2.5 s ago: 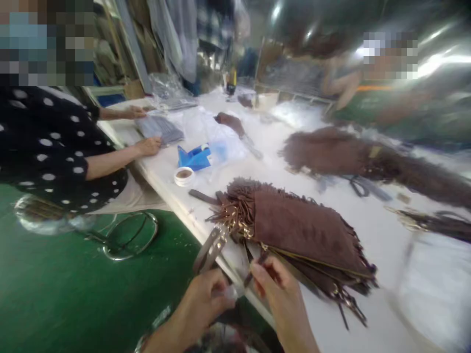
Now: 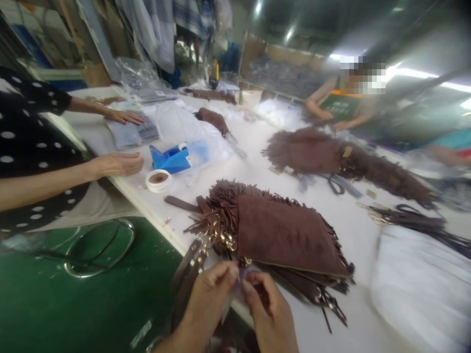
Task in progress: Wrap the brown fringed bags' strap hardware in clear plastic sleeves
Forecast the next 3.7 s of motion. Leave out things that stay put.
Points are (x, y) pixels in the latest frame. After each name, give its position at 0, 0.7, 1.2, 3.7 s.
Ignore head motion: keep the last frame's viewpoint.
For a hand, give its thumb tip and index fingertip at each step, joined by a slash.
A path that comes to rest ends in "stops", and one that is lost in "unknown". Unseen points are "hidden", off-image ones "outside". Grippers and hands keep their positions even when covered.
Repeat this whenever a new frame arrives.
left hand: (241, 268)/(246, 267) (237, 270)/(240, 256) (244, 264)/(240, 269) (247, 268)/(240, 272)
right hand: (247, 282)/(246, 283) (253, 271)/(251, 284) stops

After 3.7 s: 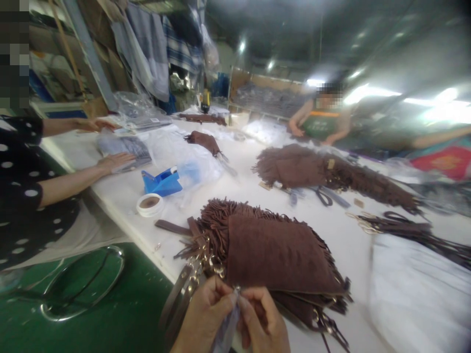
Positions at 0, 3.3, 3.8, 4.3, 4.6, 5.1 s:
small clear plastic sleeve: (229, 324) (223, 350) (224, 346) (226, 338) stops
left hand: (236, 294)/(230, 300) (234, 309)/(232, 310) (238, 311)/(232, 307) (233, 300)/(231, 309) stops
right hand: (242, 298)/(239, 305) (242, 307)/(231, 313) (240, 303)/(233, 308) (249, 308)/(240, 295) (252, 306)/(243, 295) (244, 309)/(240, 319)

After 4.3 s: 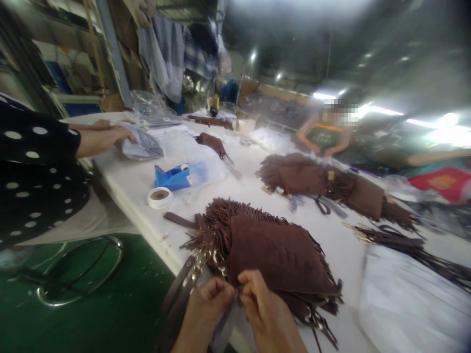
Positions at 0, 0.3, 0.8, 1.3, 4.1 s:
small clear plastic sleeve: (227, 320) (228, 320) (230, 320) (230, 326) (246, 337)
left hand: (235, 288)/(232, 297) (234, 286)/(231, 294) (235, 288)/(232, 296) (235, 289)/(231, 295) (251, 305)/(254, 310)
right hand: (249, 295)/(241, 284) (252, 294)/(244, 284) (245, 296)/(239, 306) (240, 304)/(235, 301) (258, 325)/(256, 319)

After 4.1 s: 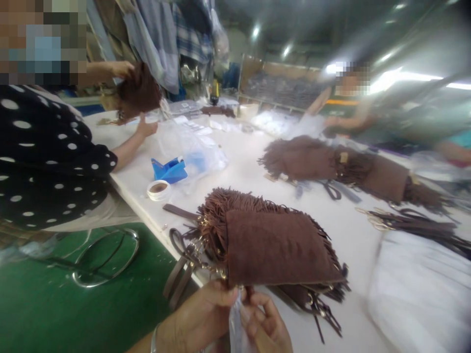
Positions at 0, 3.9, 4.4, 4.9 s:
brown fringed suede bag with wrist strap: (275, 247) (285, 243) stops
small clear plastic sleeve: (237, 322) hidden hidden (247, 292)
right hand: (250, 311)/(251, 305) outside outside outside

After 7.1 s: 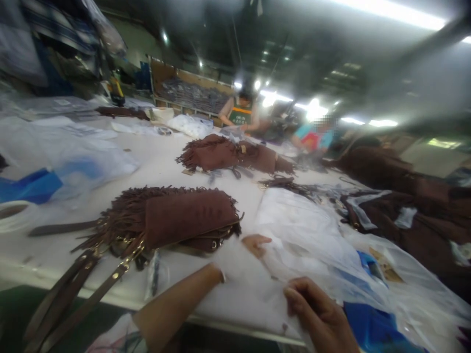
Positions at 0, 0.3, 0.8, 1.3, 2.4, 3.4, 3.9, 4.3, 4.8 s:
clear plastic sleeve: (254, 284) (213, 303) (120, 333) outside outside outside outside outside (101, 305)
right hand: (291, 292)/(292, 308) (217, 290)/(223, 301) (148, 300)/(155, 311) (109, 329)/(107, 334) (45, 322)/(63, 324) (27, 348)/(50, 341) (110, 277)/(117, 275) (114, 276)/(110, 290) (129, 265)/(131, 271)

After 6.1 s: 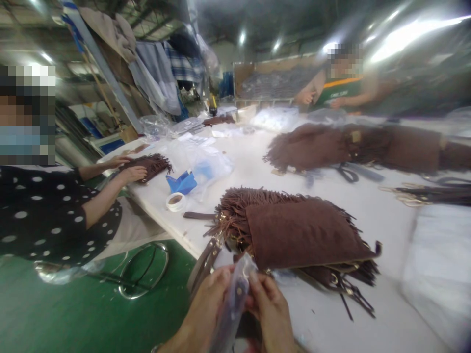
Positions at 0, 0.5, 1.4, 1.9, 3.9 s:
brown fringed suede bag with wrist strap: (300, 233) (302, 232) (299, 232) (298, 232) (267, 222)
left hand: (231, 267)/(243, 266) (247, 272)/(242, 277) (245, 277)/(243, 288) (244, 281)/(237, 287) unknown
right hand: (251, 273)/(245, 279) (256, 280)/(252, 276) (249, 286)/(247, 289) (246, 288)/(250, 284) unknown

